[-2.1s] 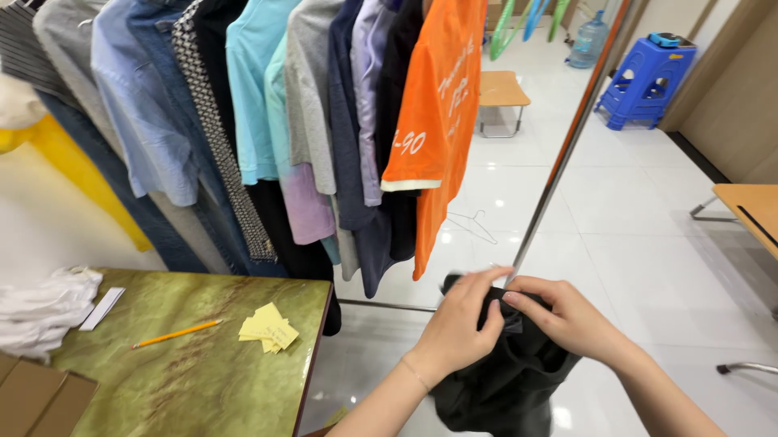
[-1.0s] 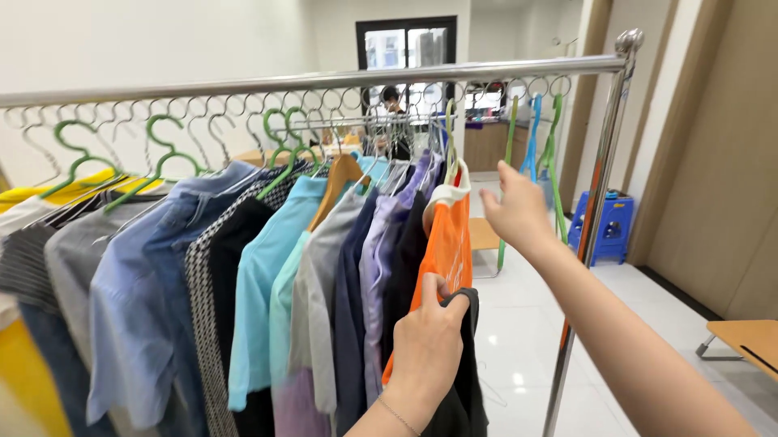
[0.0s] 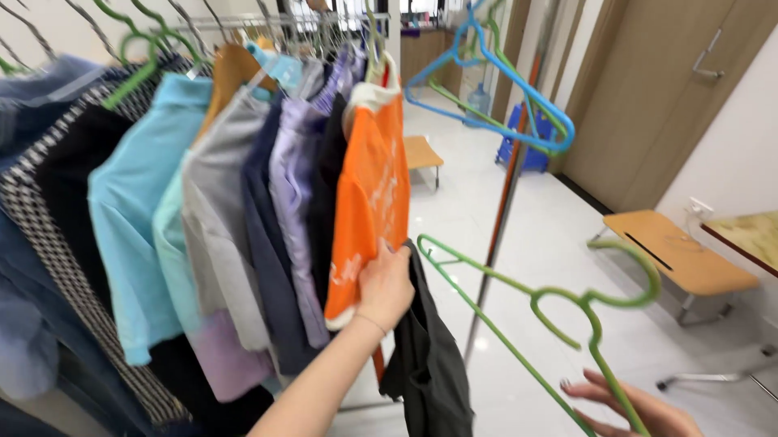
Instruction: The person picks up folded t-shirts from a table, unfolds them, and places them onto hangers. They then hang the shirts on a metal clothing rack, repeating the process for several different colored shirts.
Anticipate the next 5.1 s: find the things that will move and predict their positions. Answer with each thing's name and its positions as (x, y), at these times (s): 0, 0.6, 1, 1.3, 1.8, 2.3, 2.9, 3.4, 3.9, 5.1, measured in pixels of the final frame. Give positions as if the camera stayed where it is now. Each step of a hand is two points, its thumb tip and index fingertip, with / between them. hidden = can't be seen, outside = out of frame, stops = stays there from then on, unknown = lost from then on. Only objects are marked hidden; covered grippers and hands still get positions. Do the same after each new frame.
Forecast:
dark gray t-shirt: (428, 358) (443, 332) outside outside outside (512, 352) (427, 187) (374, 280) (409, 199) (398, 245)
green plastic hanger: (559, 325) (563, 390) outside (557, 397) (604, 399) (545, 265) (469, 233) (397, 204) (383, 20) hidden
left hand: (395, 273)/(404, 260) (503, 392)/(526, 340) (508, 393)/(479, 385) (447, 375)/(409, 374) (477, 368)/(469, 354) (465, 284)/(437, 247) (416, 209)/(411, 186) (360, 173)/(394, 161) (380, 171)/(403, 151) outside/(276, 410)
right hand: (608, 430)/(585, 374) outside/(550, 398) outside outside (634, 418)/(651, 402) (576, 318)/(567, 327) unknown

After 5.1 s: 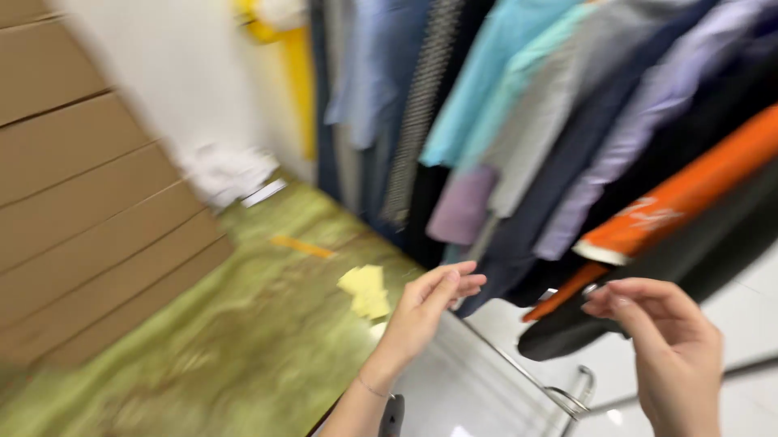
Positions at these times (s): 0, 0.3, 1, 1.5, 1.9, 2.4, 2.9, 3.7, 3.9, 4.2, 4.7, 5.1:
light blue polo shirt: hidden outside outside outside outside outside (111, 385) (566, 432) outside outside outside outside
left hand: (455, 274)/(474, 265) (222, 337)/(246, 310) outside outside outside outside outside (461, 345)/(482, 335) (506, 323)/(532, 320) (560, 350)/(572, 327) outside outside
right hand: (618, 297)/(613, 290) (425, 283)/(420, 279) (162, 335)/(161, 333) (25, 381)/(24, 376) (20, 370)/(20, 369) (14, 396)/(18, 381) (180, 348)/(194, 328) outside outside outside outside outside

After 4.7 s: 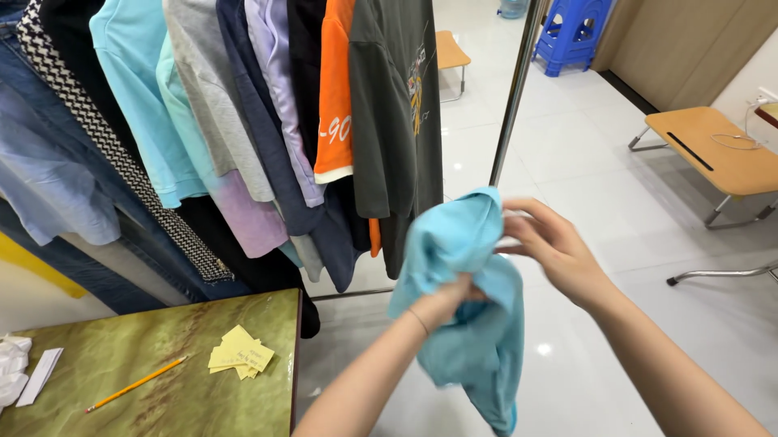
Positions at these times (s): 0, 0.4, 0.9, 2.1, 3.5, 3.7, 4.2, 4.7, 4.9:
light blue polo shirt: (468, 297) (493, 241) (444, 204) (502, 241) (421, 226) (417, 244) (468, 219) (520, 302) (502, 310)
blue plastic hanger: outside outside outside outside (570, 152) (592, 257) (574, 279) (649, 305) (681, 309)
left hand: (479, 259)/(484, 272) (482, 135)/(521, 138) (427, 76)/(478, 60) (436, 220)/(455, 187) (405, 146)/(421, 149) (411, 164)/(417, 165) (528, 264)/(567, 222) (521, 220)/(501, 219) (521, 217)/(508, 216)
right hand: (516, 220)/(496, 210) (468, 384)/(508, 319) (469, 325)/(474, 294) (479, 184)/(489, 191) (605, 245)/(593, 197) (644, 362)/(619, 311) (561, 335)/(554, 286) (736, 356)/(688, 336) (665, 357)/(608, 340)

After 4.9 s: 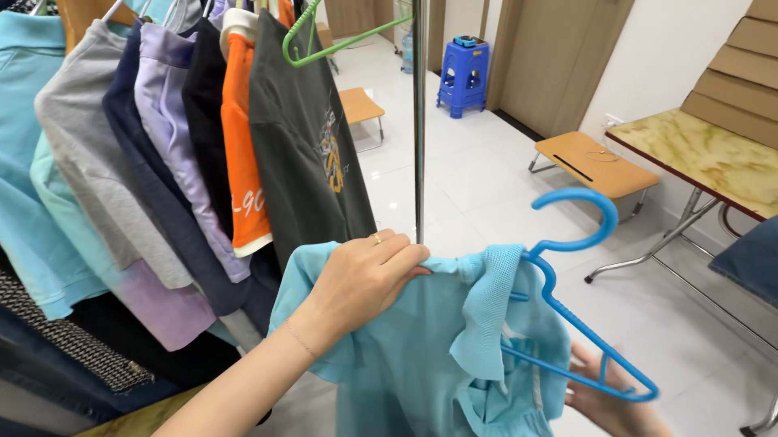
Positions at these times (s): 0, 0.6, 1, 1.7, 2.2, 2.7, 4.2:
light blue polo shirt: (432, 346) (432, 309) (496, 289) (412, 177) (310, 53) (305, 90) hidden
blue plastic hanger: (553, 316) (460, 242) (492, 229) (421, 107) outside outside hidden
left hand: (426, 260)/(416, 260) (371, 254)/(368, 252) (387, 230)/(390, 227) (368, 187)/(343, 167) (367, 135)/(357, 124) (368, 186)/(365, 173) unknown
right hand: (575, 354)/(533, 348) (511, 323)/(501, 317) (624, 277)/(625, 252) (502, 171)/(502, 167) (366, 17)/(377, 28) (369, 141)/(372, 142) outside

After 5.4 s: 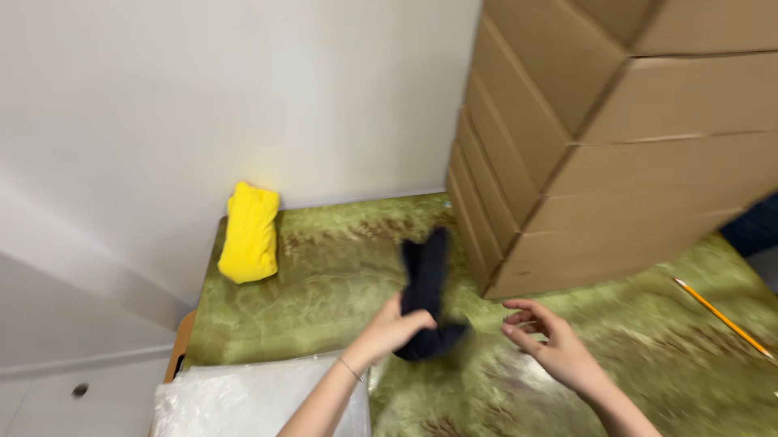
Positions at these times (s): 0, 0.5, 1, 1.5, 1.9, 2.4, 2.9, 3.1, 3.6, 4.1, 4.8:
black long-sleeved shirt: (425, 291) outside hidden hidden hidden hidden hidden hidden hidden hidden hidden
left hand: (431, 320)/(427, 304) outside outside outside outside outside unknown
right hand: (506, 330)/(506, 309) outside outside unknown

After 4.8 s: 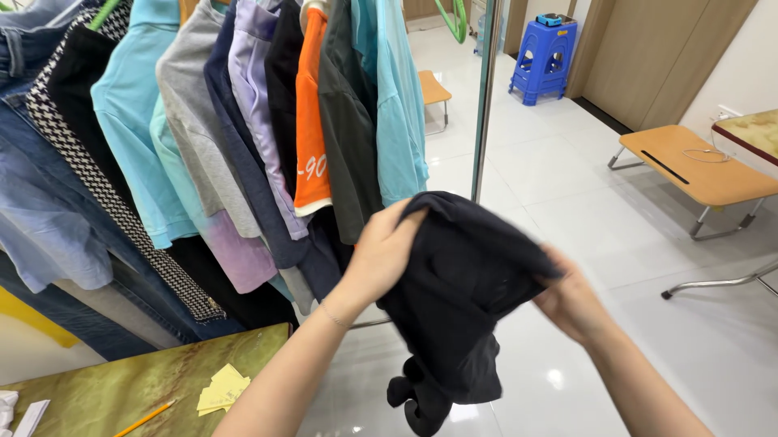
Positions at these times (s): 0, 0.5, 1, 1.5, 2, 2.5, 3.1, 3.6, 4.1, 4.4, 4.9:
black long-sleeved shirt: (462, 291) (501, 326) (501, 272) (417, 163) (422, 173) (444, 278) (482, 274) (497, 292) (502, 335) (564, 345) (556, 267)
green plastic hanger: (452, 18) (452, 18) (452, 18) (452, 18) outside (574, 246) (633, 287) (676, 204) (576, 252) (623, 257) (566, 132)
left hand: (422, 208)/(440, 204) (475, 273)/(465, 251) (414, 216)/(413, 222) (410, 111)/(419, 114) (419, 123)/(432, 102) (445, 192)/(456, 181) (534, 221)/(531, 186) (532, 205)/(507, 198) (475, 237)/(484, 212) (481, 231)/(497, 210) (491, 198)/(466, 176)
right hand: (528, 275)/(525, 261) (493, 255)/(491, 256) (589, 241)/(574, 240) outside (494, 74)/(492, 57) (638, 380)/(621, 318) (656, 389)/(641, 330) (553, 380)/(560, 365) (670, 342)/(677, 339) (679, 319)/(683, 309) (624, 213)/(621, 217)

